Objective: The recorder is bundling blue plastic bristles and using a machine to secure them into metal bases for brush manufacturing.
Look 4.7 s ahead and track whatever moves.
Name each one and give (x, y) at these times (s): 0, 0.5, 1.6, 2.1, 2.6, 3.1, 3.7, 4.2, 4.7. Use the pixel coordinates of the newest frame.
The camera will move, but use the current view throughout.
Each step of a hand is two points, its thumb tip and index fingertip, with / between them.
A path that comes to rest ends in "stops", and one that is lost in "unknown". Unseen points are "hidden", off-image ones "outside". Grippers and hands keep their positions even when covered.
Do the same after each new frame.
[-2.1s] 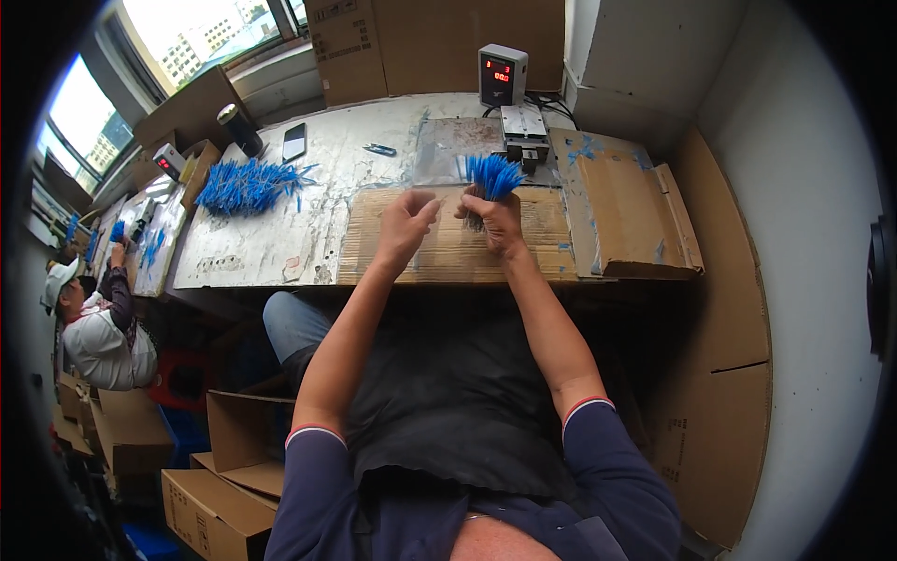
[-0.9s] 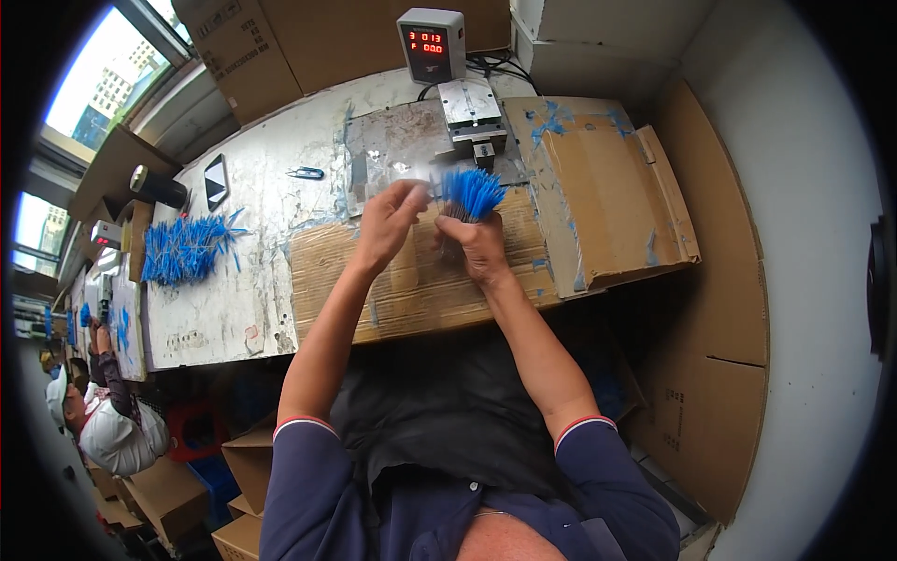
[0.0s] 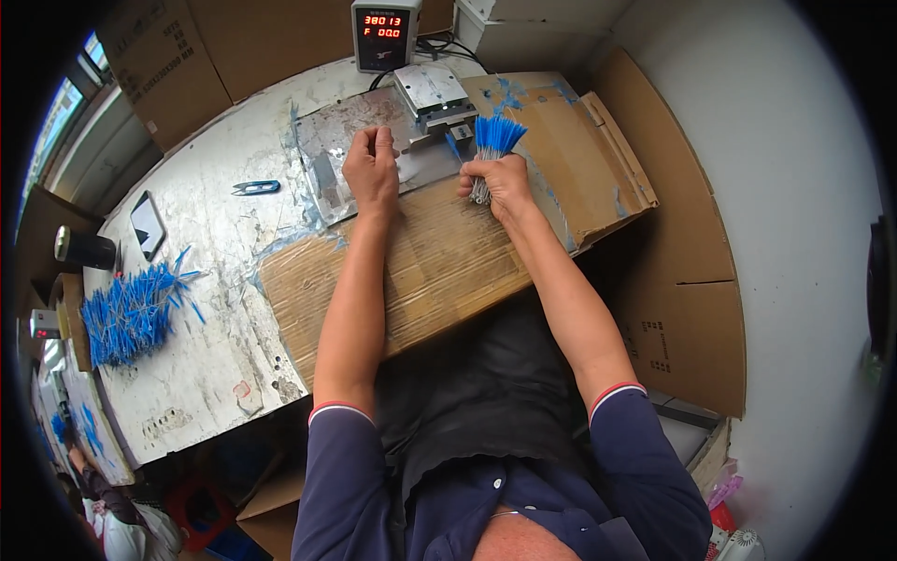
small bunch of blue-tipped bristles: hidden hidden hidden (448, 122) (428, 118) (410, 110) (438, 139) (434, 137) (417, 116)
left hand: (385, 129)/(386, 135) (387, 128)/(385, 133) (423, 152)/(418, 149) (427, 140)/(422, 138) (416, 137)/(410, 136) (399, 136)/(392, 135) (424, 150)/(419, 147) (419, 147)/(413, 146) (402, 140)/(397, 138)

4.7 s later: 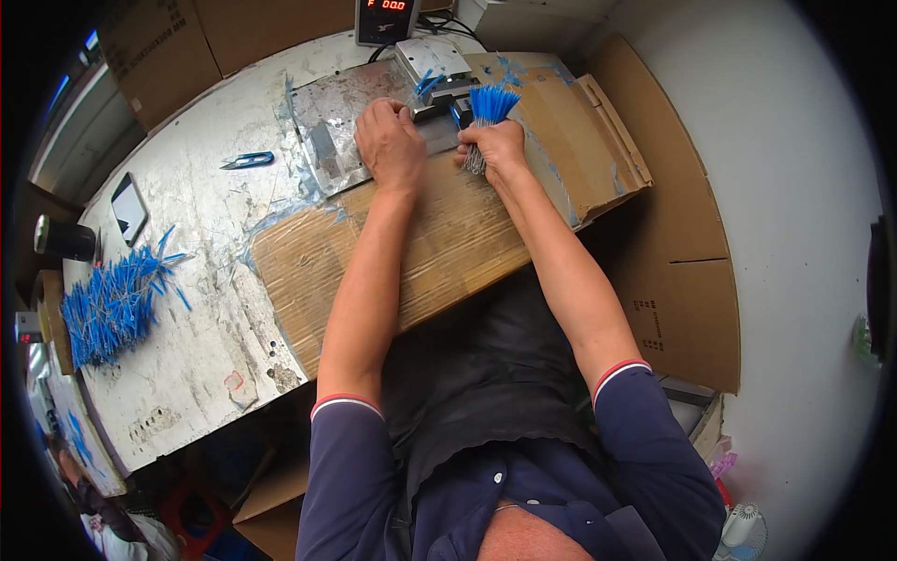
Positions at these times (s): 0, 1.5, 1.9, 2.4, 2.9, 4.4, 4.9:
large bundle of blue-tipped bristles: (486, 122) (486, 124) (490, 126) (493, 135) (500, 136) (501, 133) (492, 128)
small bunch of blue-tipped bristles: (422, 87) (430, 89) (433, 91) (442, 100) (440, 106) (445, 104) (425, 84)
left hand: (406, 110)/(400, 109) (411, 110)/(406, 110) (413, 109)/(408, 109) (422, 114)/(418, 114) (421, 119)/(418, 119) (424, 117)/(420, 118) (406, 108)/(400, 107)

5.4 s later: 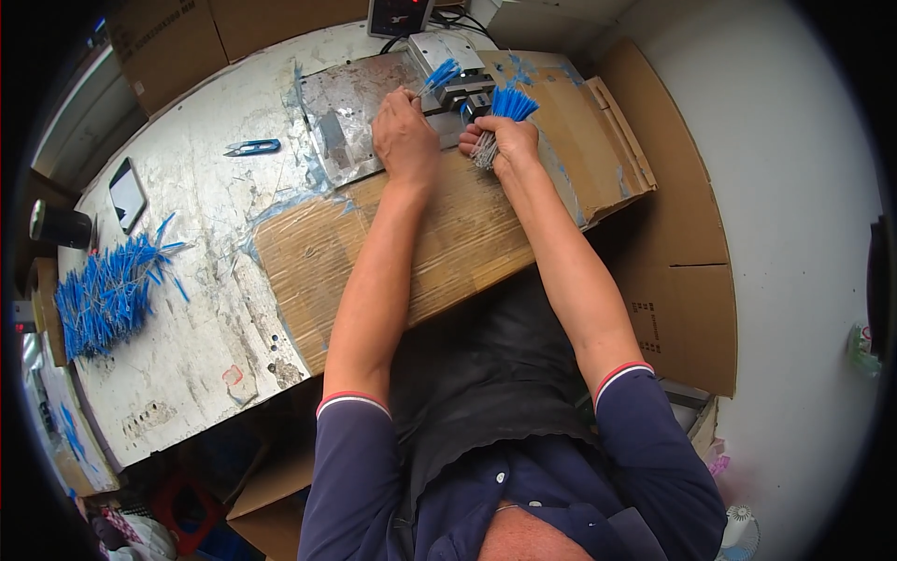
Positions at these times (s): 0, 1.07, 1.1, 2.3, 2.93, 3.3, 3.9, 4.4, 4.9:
small bunch of blue-tipped bristles: (439, 77) (449, 88) (445, 84) (456, 92) (442, 81) (438, 78) (454, 90) (449, 90) (442, 81)
left hand: (416, 100)/(411, 98) (434, 111)/(430, 111) (430, 109)/(425, 109) (435, 108)/(429, 109) (427, 103)/(419, 104) (423, 99)/(416, 98) (435, 108)/(429, 109) (427, 114)/(424, 113) (422, 102)/(416, 101)

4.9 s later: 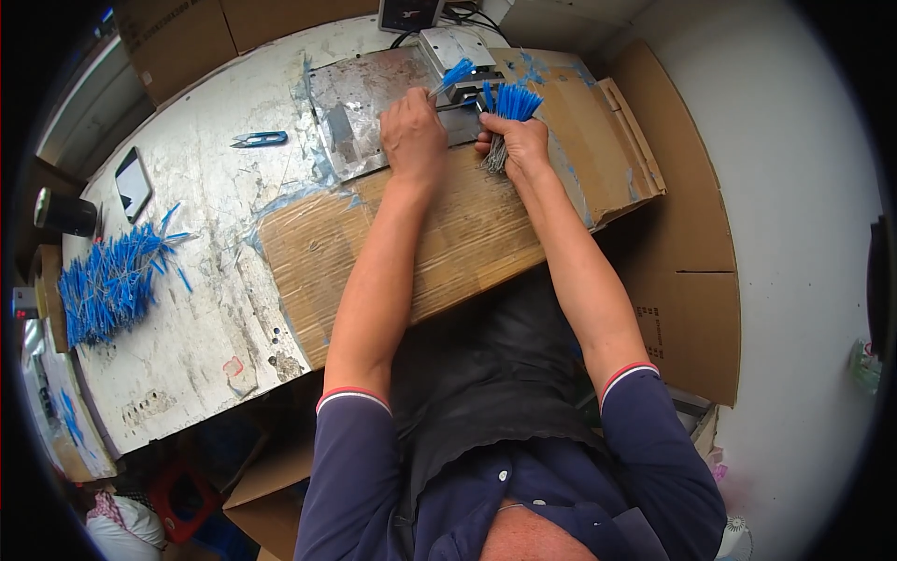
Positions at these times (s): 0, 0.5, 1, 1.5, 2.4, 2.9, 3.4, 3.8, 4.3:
large bundle of blue-tipped bristles: (509, 122) (513, 131) (514, 133) (493, 139) (506, 127) (508, 128) (509, 126) (510, 125) (515, 134)
small bunch of blue-tipped bristles: (453, 77) (465, 88) (452, 72) (452, 68) (434, 64) (402, 63) (405, 63) (419, 64) (453, 78)
left hand: (432, 98)/(426, 97) (442, 104)/(437, 105) (436, 99)/(430, 99) (447, 97)/(446, 101) (429, 92)/(426, 94) (406, 87)/(407, 90) (404, 87)/(402, 89) (412, 88)/(408, 89) (434, 101)/(429, 102)
right hand: (483, 117)/(488, 120) (489, 125)/(496, 128) (491, 127)/(494, 130) (470, 144)/(474, 142) (484, 126)/(489, 129) (484, 126)/(488, 128) (483, 125)/(489, 125) (484, 124)/(489, 125) (490, 131)/(494, 132)

